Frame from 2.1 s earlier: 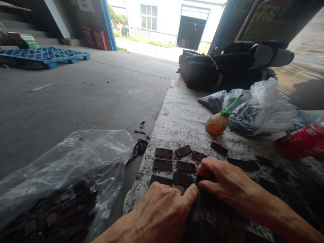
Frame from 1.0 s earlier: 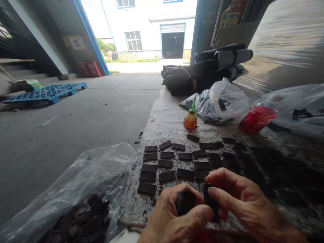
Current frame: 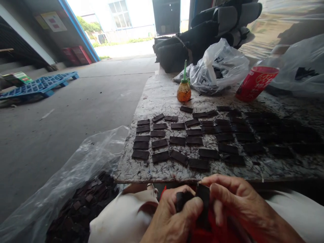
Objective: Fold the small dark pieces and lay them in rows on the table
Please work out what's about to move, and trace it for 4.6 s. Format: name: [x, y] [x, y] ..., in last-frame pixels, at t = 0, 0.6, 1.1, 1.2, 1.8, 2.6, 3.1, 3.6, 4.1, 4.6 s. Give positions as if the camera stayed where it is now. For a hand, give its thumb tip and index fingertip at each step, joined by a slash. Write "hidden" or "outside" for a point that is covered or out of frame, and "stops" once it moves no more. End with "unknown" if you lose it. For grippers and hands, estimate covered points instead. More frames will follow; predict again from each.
bunch of small dark pieces: [183, 201] [180, 201] [178, 197] [177, 195] [178, 195] [183, 218] [182, 223] [180, 215] [179, 213] [174, 203]
small dark rectangular piece: [203, 201] [207, 211] [200, 196] [199, 195] [198, 206] [206, 242] outside [205, 238] [209, 242] [202, 216]
left hand: [204, 199]/[199, 218] [201, 202]/[197, 217] [201, 202]/[198, 212] [198, 197]/[195, 210] [194, 193]/[192, 207] [202, 225]/[198, 240] [202, 235]/outside [201, 218]/[196, 232] [201, 222]/[193, 235] [199, 205]/[192, 217]
right hand: [204, 188]/[200, 194] [203, 206]/[200, 207] [201, 196]/[200, 195] [199, 198]/[198, 195] [197, 195]/[194, 198] [202, 217]/[208, 230] [204, 225]/[211, 234] [202, 214]/[206, 223] [196, 210]/[209, 220] [201, 228]/[207, 228]

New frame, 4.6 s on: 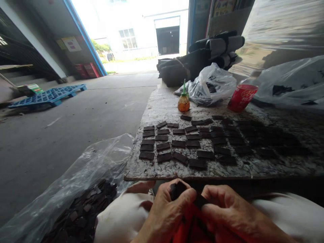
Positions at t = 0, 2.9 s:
bunch of small dark pieces: [177, 190] [196, 134]
small dark rectangular piece: [200, 202] [209, 139]
left hand: [197, 190]/[192, 202] [212, 130]/[206, 144]
right hand: [200, 213]/[205, 214] [211, 140]/[214, 145]

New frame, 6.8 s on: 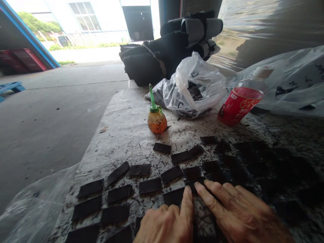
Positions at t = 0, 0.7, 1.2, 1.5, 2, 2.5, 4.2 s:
bunch of small dark pieces: hidden [175, 225] outside [183, 230] [180, 226] [186, 241] hidden
left hand: [172, 220]/[187, 191] [188, 234]/[185, 187] outside/[210, 211] outside/[200, 201] outside/[193, 197] outside/[192, 200] unknown
right hand: [219, 207]/[197, 189] [218, 203]/[199, 194] [207, 241]/outside [207, 204]/[206, 226] unknown

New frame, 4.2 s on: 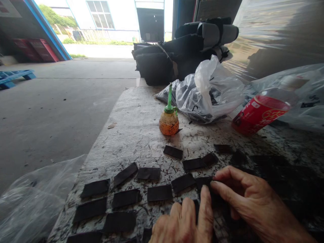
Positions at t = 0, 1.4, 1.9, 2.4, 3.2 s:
right hand: [212, 182]/[212, 186] [225, 175]/[219, 177] [218, 180]/[221, 191] [226, 181]/[217, 176] [229, 196]/[208, 181]

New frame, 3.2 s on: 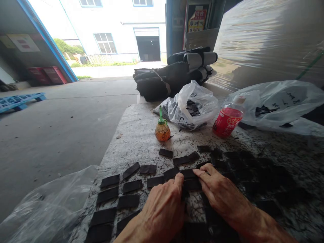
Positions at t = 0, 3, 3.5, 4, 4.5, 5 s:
bunch of small dark pieces: hidden [208, 174] [206, 173] [207, 173] [164, 188] [109, 234]
left hand: [176, 201]/[184, 184] [209, 187]/[209, 186] [204, 182]/[203, 184] [209, 179]/[207, 184] [185, 187]/[182, 199] [130, 219]/[134, 200]

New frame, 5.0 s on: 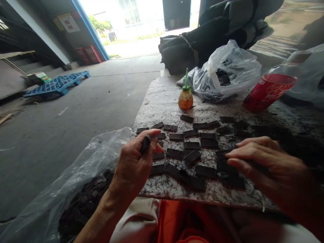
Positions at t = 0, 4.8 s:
right hand: [235, 162]/[230, 157] [251, 136]/[245, 136]

